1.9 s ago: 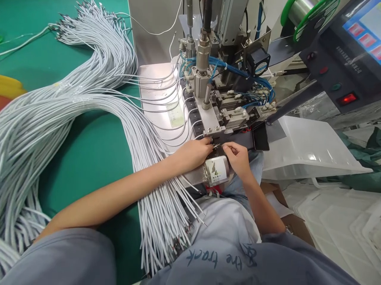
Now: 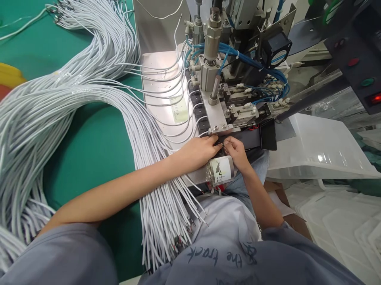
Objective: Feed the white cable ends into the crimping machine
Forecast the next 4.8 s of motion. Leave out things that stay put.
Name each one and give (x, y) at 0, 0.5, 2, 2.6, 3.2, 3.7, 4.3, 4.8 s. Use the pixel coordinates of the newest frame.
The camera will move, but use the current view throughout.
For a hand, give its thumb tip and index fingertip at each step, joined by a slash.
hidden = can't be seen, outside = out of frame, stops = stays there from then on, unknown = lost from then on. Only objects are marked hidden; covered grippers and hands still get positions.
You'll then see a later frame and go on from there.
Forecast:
white cable: (220, 144) (207, 136) (201, 119) stops
white cable: hidden hidden (227, 154) (227, 152) (226, 148) (221, 146) (222, 146) (216, 147)
left hand: (210, 151)/(216, 149) (198, 149)/(200, 153) (226, 150)/(223, 152) (227, 150)/(221, 153) (220, 150)/(220, 153) (210, 149)/(213, 150) (211, 151)/(218, 146) (203, 150)/(202, 155)
right hand: (223, 141)/(226, 148) (239, 152)/(236, 159) (232, 150)/(229, 149) (230, 147)/(226, 152) (228, 145)/(225, 151) (225, 144)/(224, 147) (224, 142)/(224, 145) (227, 140)/(231, 149)

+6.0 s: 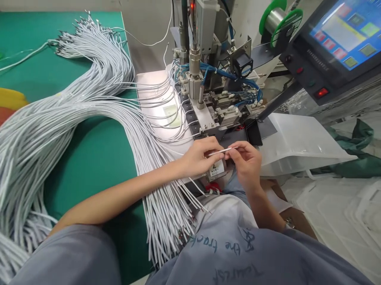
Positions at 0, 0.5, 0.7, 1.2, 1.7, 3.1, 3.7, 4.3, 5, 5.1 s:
white cable: (221, 151) (223, 152) (221, 150) (217, 147) (212, 144) (197, 136) (192, 123) stops
white cable: hidden hidden hidden hidden hidden hidden (227, 151) (220, 147) stops
left hand: (226, 155)/(226, 157) (220, 154)/(224, 158) (220, 155)/(221, 159) (213, 148)/(215, 152) (201, 149)/(206, 148) (189, 141)/(191, 146) (223, 154)/(226, 149) (218, 148)/(224, 150) (209, 147)/(214, 150) (212, 147)/(216, 150)
right hand: (229, 150)/(229, 150) (225, 151)/(224, 155) (224, 148)/(221, 153) (220, 141)/(217, 146) (216, 141)/(215, 143) (210, 170)/(208, 176) (223, 155)/(224, 154) (225, 146)/(223, 146) (222, 147)/(223, 155) (222, 144)/(223, 153)

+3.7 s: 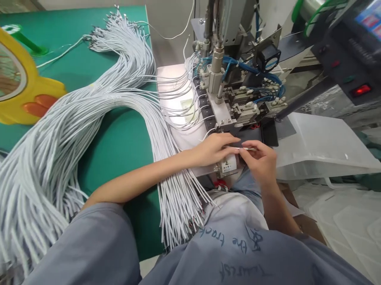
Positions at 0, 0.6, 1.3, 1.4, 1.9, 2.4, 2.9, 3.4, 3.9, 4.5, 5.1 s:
white cable: (243, 148) (236, 143) (234, 144) (234, 142) (227, 139) (226, 138) (226, 138) (210, 124) (209, 117) stops
white cable: hidden hidden hidden hidden hidden hidden hidden hidden (203, 188) (241, 165) (244, 156)
left hand: (238, 150)/(241, 145) (234, 144)/(240, 147) (224, 142)/(229, 146) (227, 143)/(231, 146) (214, 143)/(217, 144) (214, 145)/(222, 141) (214, 146)/(220, 142) (205, 140)/(206, 144) (211, 141)/(209, 147) (242, 161)/(244, 160) (243, 158)/(243, 161)
right hand: (239, 151)/(240, 150) (242, 142)/(239, 142) (238, 143)/(238, 152) (238, 141)/(238, 150) (235, 136)/(231, 141) (229, 137)/(231, 143) (228, 134)/(230, 142) (242, 136)/(241, 145) (205, 186)/(204, 191) (243, 162)/(249, 159) (246, 158)/(245, 156)

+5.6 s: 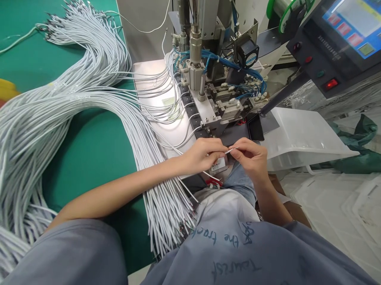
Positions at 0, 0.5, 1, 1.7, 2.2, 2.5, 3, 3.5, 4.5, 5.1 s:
white cable: (227, 151) (225, 149) (220, 144) (214, 138) (213, 137) (214, 137) (215, 137) (210, 139) (193, 115) (193, 115)
left hand: (224, 152)/(230, 158) (223, 151)/(225, 155) (217, 147)/(215, 153) (203, 144)/(209, 140) (203, 143)/(209, 141) (203, 144)/(210, 141) (204, 144)/(209, 141) (195, 145)/(195, 150) (225, 150)/(226, 153) (220, 147)/(223, 154)
right hand: (230, 151)/(228, 152) (228, 146)/(224, 150) (222, 140)/(220, 147) (215, 134)/(216, 139) (216, 134)/(215, 137) (216, 136)/(216, 137) (217, 134)/(217, 138) (217, 132)/(220, 139) (230, 149)/(231, 146) (228, 147)/(227, 153)

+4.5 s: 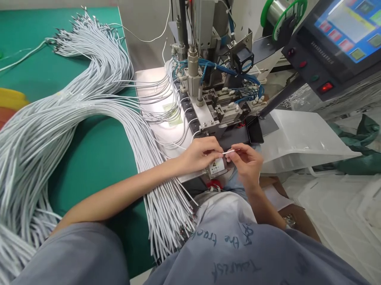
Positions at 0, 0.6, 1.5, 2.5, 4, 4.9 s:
white cable: (227, 152) (222, 151) (214, 141) (211, 138) (191, 119) (191, 119)
white cable: hidden hidden hidden hidden (221, 153) (218, 144)
left hand: (223, 154)/(224, 157) (218, 151)/(222, 157) (209, 148)/(208, 152) (202, 149)/(209, 145) (221, 153)/(217, 156) (213, 146)/(218, 150)
right hand: (228, 153)/(230, 150) (226, 151)/(225, 157) (220, 141)/(217, 147) (215, 136)/(216, 143) (219, 154)/(222, 152) (221, 144)/(219, 146)

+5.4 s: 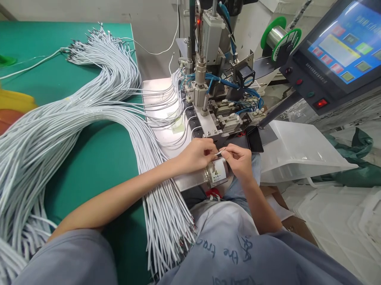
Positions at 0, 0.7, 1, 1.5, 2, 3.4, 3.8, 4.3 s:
white cable: (219, 152) (219, 149) (219, 150) (215, 149) (216, 147) (199, 144) (199, 144) hidden
white cable: hidden hidden hidden hidden hidden (191, 196) (186, 166) (224, 156)
left hand: (214, 155)/(214, 160) (211, 149)/(210, 156) (215, 154)/(217, 156) (202, 153)/(206, 154) (205, 153)/(212, 151) (207, 160)/(209, 164) (232, 177)/(227, 175) (220, 157)/(225, 157)
right hand: (221, 151)/(218, 154) (222, 149)/(221, 157) (222, 147)/(222, 157) (221, 147)/(220, 152) (217, 146)/(220, 152) (194, 203)/(198, 206) (218, 179)/(216, 180) (225, 156)/(225, 155)

